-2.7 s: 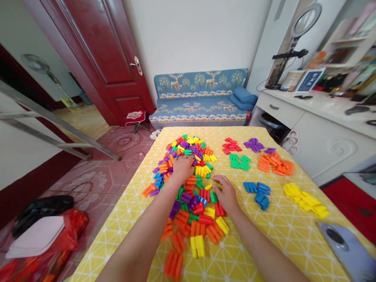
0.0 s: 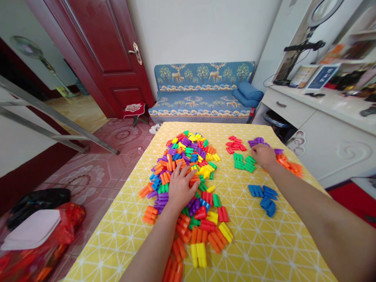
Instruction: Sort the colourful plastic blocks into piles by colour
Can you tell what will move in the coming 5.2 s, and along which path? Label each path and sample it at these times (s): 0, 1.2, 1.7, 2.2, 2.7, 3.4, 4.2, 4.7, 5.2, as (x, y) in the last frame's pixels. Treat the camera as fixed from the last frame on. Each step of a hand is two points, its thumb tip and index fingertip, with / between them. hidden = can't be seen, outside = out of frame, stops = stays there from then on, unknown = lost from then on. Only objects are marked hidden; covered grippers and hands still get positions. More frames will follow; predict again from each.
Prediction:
yellow plastic block: hidden (206, 177) (214, 182) (227, 198) (306, 184) hidden hidden hidden hidden
yellow plastic block: hidden hidden (206, 177) (206, 177) (206, 177) (206, 177) (208, 179) (252, 184) (289, 183)
right hand: (253, 150)/(252, 151) (214, 184)/(210, 176) (215, 182)/(214, 172) (227, 202)/(224, 192) (299, 183)/(310, 180) (310, 189)/(311, 189) (207, 183)/(203, 172) (249, 184)/(247, 177) (289, 184)/(286, 178)

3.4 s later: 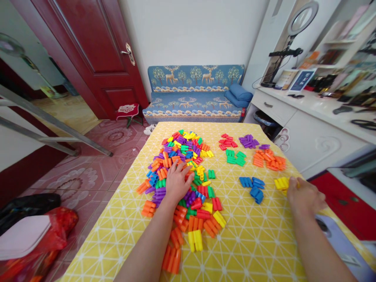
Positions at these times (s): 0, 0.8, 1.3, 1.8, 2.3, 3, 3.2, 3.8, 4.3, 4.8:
yellow plastic block: (201, 171) (203, 173) (242, 175) (274, 173) (269, 181) (272, 182) stops
green plastic block: (211, 174) (211, 174) (211, 174) (211, 174) (211, 174) (211, 174) (211, 174) (215, 167) (225, 155) (225, 156)
right hand: (292, 178)/(293, 178) (201, 176)/(198, 167) (239, 175)/(238, 169) (274, 174)/(272, 169) (265, 181)/(263, 176) (234, 181)/(233, 176) (224, 180)/(219, 175) (217, 166)/(213, 162) (225, 154)/(224, 154) (209, 172)/(206, 170)

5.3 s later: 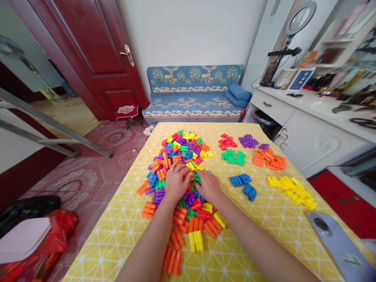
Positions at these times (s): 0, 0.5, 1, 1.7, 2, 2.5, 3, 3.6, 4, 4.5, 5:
green plastic block: (197, 178) (201, 170) (203, 173) (206, 174) (234, 156) (242, 151) hidden hidden hidden hidden hidden
green plastic block: hidden hidden (191, 171) (188, 167) (189, 168) (190, 167) (189, 168) (189, 168) (192, 170) (239, 159) (248, 161)
right hand: (195, 184)/(196, 172) (197, 171)/(197, 173) (197, 174)/(196, 169) (199, 173)/(199, 172) (226, 154)/(226, 152) (238, 152)/(238, 152) (240, 149)/(243, 150) (230, 152)/(231, 150) (192, 177)/(191, 166) (236, 157)/(237, 155) (244, 162)/(244, 157)

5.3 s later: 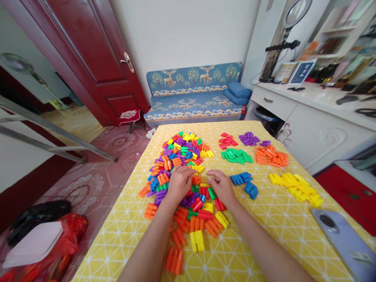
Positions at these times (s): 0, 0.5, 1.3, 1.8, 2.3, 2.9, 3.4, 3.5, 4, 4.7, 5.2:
yellow plastic block: (199, 168) (197, 171) (207, 178) (247, 166) (286, 187) hidden hidden hidden hidden hidden hidden
yellow plastic block: hidden hidden (201, 167) (201, 167) (201, 167) (200, 167) (205, 170) (205, 169) (228, 161) (252, 166) (273, 171)
left hand: (191, 175)/(198, 173) (190, 172)/(200, 171) (204, 178)/(204, 176) (201, 176)/(203, 177) (200, 176)/(202, 177) (194, 176)/(195, 168) (195, 178)/(196, 169) (196, 178)/(196, 169) (195, 177)/(196, 170) (192, 176)/(197, 171) (195, 175)/(196, 169)
right hand: (210, 178)/(207, 175) (210, 179)/(206, 178) (206, 182)/(205, 172) (243, 170)/(249, 164) (283, 188)/(289, 185) (207, 172)/(198, 166) (207, 168)/(206, 167) (207, 169)/(206, 166) (226, 163)/(226, 158) (250, 165)/(249, 162) (202, 175)/(198, 170)

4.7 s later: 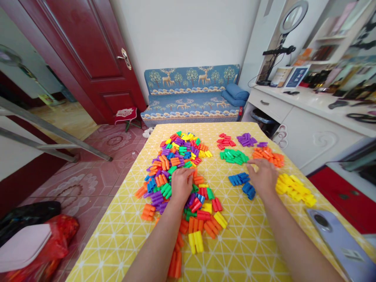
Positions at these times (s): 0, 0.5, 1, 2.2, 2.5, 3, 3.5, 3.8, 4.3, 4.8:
yellow plastic block: (251, 167) (272, 171) (272, 171) hidden hidden hidden hidden hidden hidden hidden
orange plastic block: hidden (197, 174) (202, 179) (262, 156) hidden hidden hidden hidden hidden hidden
blue plastic block: hidden hidden hidden hidden hidden hidden (192, 153) (198, 170) (203, 173) (240, 172)
left hand: (191, 176)/(195, 171) (194, 175)/(196, 169) (198, 177)/(204, 178) (193, 175)/(197, 174) (193, 174)/(197, 173) (187, 148)/(189, 147) (194, 158)/(196, 152) (203, 173)/(201, 168) (203, 170)/(201, 166) (200, 169)/(202, 169)
right hand: (248, 165)/(248, 163) (202, 175)/(197, 170) (200, 181)/(197, 174) (257, 157)/(262, 153) (230, 159)/(231, 156) (208, 171)/(207, 170) (207, 171)/(206, 168) (200, 177)/(200, 165) (200, 179)/(200, 169) (238, 174)/(240, 169)

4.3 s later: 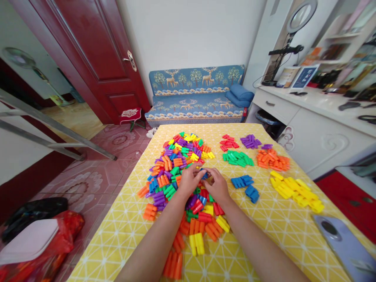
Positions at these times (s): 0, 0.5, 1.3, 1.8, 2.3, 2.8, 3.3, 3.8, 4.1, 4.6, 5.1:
blue plastic block: (205, 175) (243, 175) stops
red plastic block: hidden hidden hidden (201, 163) (201, 163) (207, 167) (209, 166) (204, 168) stops
yellow plastic block: hidden hidden hidden hidden hidden (199, 173) (202, 169) (184, 157) (181, 161) stops
left hand: (205, 172)/(203, 167) (202, 171)/(204, 170) (203, 160)/(207, 166) (197, 160)/(203, 153) (198, 166)/(199, 161) (193, 164)/(193, 161) (202, 173)/(202, 168) (185, 161)/(177, 153) (200, 174)/(200, 169) (200, 178)/(205, 171) (200, 184)/(197, 183)
right hand: (202, 180)/(202, 170) (240, 176)/(243, 172) (208, 171)/(206, 171) (209, 171)/(206, 171) (206, 171)/(207, 163) (207, 170)/(208, 166) (209, 169)/(210, 165) (210, 169)/(212, 161) (212, 169)/(212, 164) (208, 170)/(207, 167) (207, 171)/(205, 169)

